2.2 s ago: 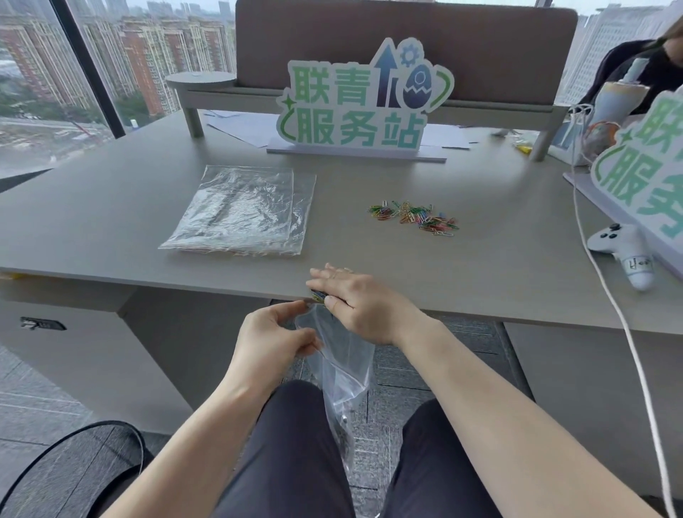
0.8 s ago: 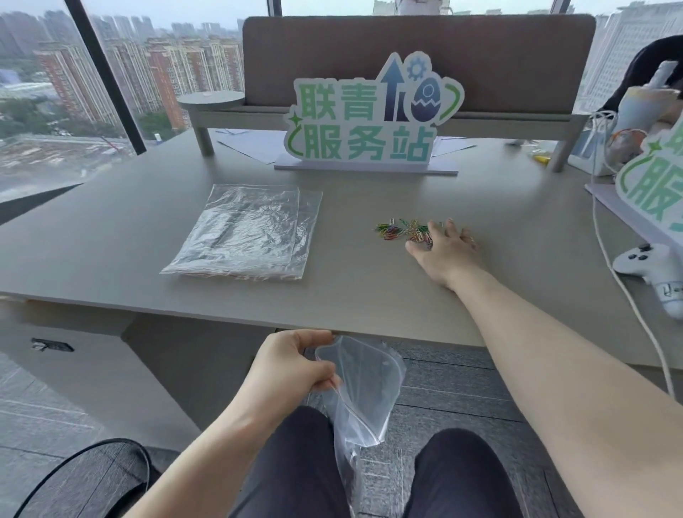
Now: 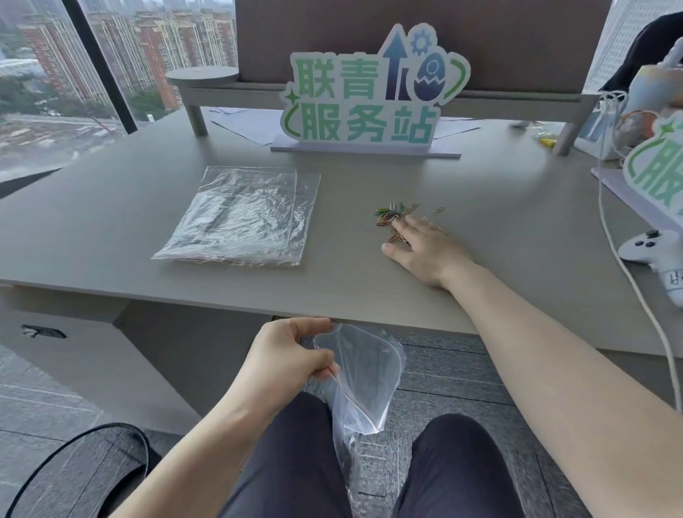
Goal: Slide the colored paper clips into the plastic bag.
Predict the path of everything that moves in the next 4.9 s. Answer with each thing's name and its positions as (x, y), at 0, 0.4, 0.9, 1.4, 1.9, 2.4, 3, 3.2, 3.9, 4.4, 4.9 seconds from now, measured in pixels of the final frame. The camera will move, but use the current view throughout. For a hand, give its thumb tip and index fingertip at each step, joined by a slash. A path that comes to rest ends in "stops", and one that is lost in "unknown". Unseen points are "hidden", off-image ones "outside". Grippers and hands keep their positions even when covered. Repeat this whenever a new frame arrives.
clear zip plastic bag: (361, 393) (361, 392) (359, 396) (355, 409) (350, 407) (349, 396) (346, 408) (344, 415) (345, 393) (328, 386) (331, 385)
colored paper clips: (397, 220) (380, 256) (374, 268) (361, 275) (357, 275) (356, 303) (334, 314) (390, 218) (390, 218) (389, 213) (371, 222)
left hand: (324, 356)/(331, 321) (327, 359)/(335, 322) (331, 362)/(335, 326) (326, 361)/(332, 325) (320, 359)/(325, 322) (317, 359)/(323, 324) (314, 357)/(315, 321) (314, 357)/(316, 321) (309, 358)/(309, 323) (300, 353)/(303, 319) (301, 351)/(304, 318)
right hand: (384, 245)/(396, 218) (357, 279)/(368, 241) (378, 279)/(390, 251) (345, 299)/(367, 269) (361, 298)/(365, 267) (343, 274)/(337, 253) (338, 318)/(324, 293) (339, 333)/(319, 306) (403, 235)/(422, 213) (384, 211)/(406, 196) (359, 227)/(365, 208)

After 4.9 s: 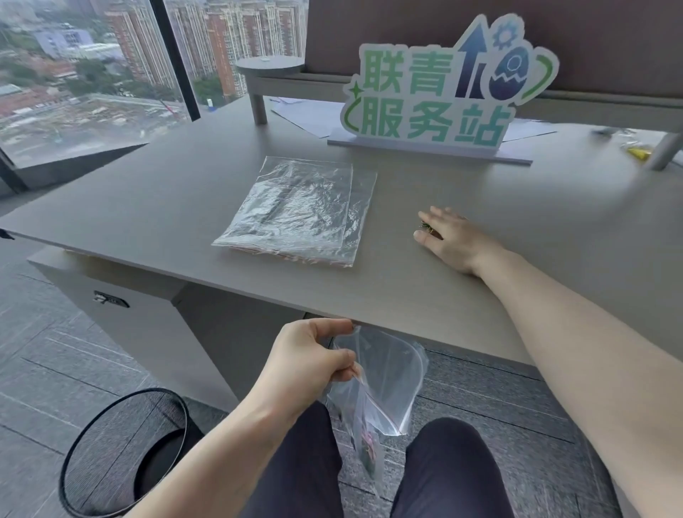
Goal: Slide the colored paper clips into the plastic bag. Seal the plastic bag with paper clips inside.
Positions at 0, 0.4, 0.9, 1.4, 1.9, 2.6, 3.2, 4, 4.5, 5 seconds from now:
clear zip plastic bag: (377, 397) (372, 395) (373, 407) (370, 430) (371, 417) (339, 401) (447, 259) (522, 156) (530, 159) (527, 153)
colored paper clips: (431, 230) (402, 261) (378, 317) (367, 488) (365, 499) outside (491, 432) (551, 195) (540, 202) (531, 199)
left hand: (349, 357)/(354, 324) (348, 359)/(351, 325) (351, 361)/(354, 328) (353, 361)/(364, 326) (349, 363)/(351, 329) (329, 268)/(329, 237) (407, 13)/outside (482, 27)/(504, 23) (462, 54)/(455, 65) (455, 38)/(462, 37)
right hand: (415, 233)/(422, 213) (388, 267)/(392, 237) (368, 318)/(363, 278) (366, 362)/(352, 315) (398, 356)/(380, 327) (384, 314)/(391, 325) outside/(558, 19) outside/(599, 8) outside/(640, 9) outside/(673, 19)

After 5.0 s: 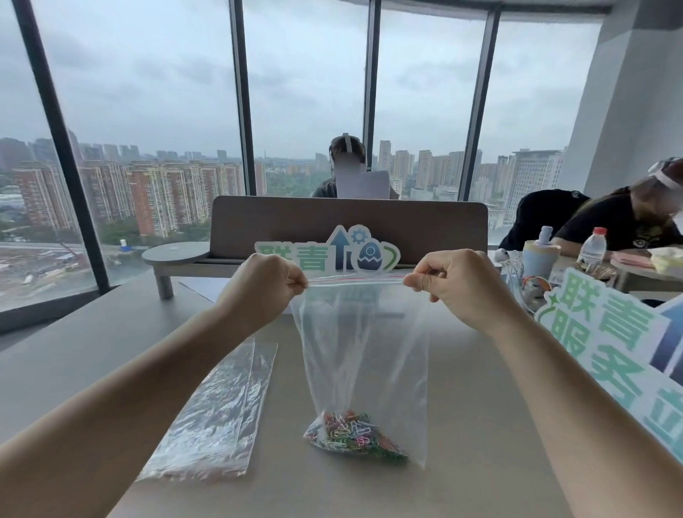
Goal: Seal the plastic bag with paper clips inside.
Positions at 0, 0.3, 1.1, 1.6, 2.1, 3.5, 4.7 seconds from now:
left hand: (303, 285)/(308, 283) (309, 289)/(316, 284) (317, 278)/(314, 282) (334, 282)/(331, 286) (332, 287)/(331, 291) (313, 288)/(314, 295) (310, 290)/(311, 292)
right hand: (400, 275)/(417, 287) (409, 274)/(423, 282) (421, 273)/(431, 273) (328, 275)/(330, 277) (331, 284)/(330, 286) (404, 289)/(406, 299) (436, 298)/(438, 298)

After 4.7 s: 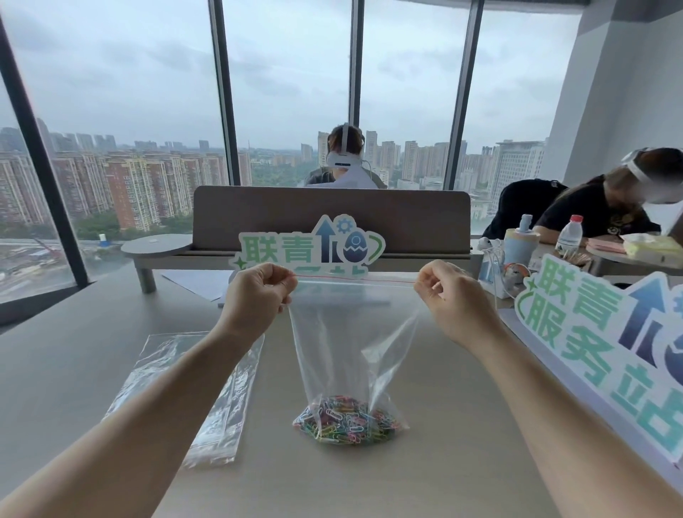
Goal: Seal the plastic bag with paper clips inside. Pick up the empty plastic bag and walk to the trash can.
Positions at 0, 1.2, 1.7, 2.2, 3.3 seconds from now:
clear zip plastic bag: (352, 356) (379, 345) (379, 345) (379, 345) hidden
flat crinkled plastic bag: (197, 395) (165, 399) (156, 406) (114, 427) outside
left hand: (294, 279)/(295, 281) (169, 439)/(169, 416) (159, 451)/(170, 441) (50, 480)/(57, 465) outside
right hand: (418, 283)/(420, 284) (222, 417)/(233, 395) (199, 423)/(201, 405) (159, 425)/(134, 416) outside

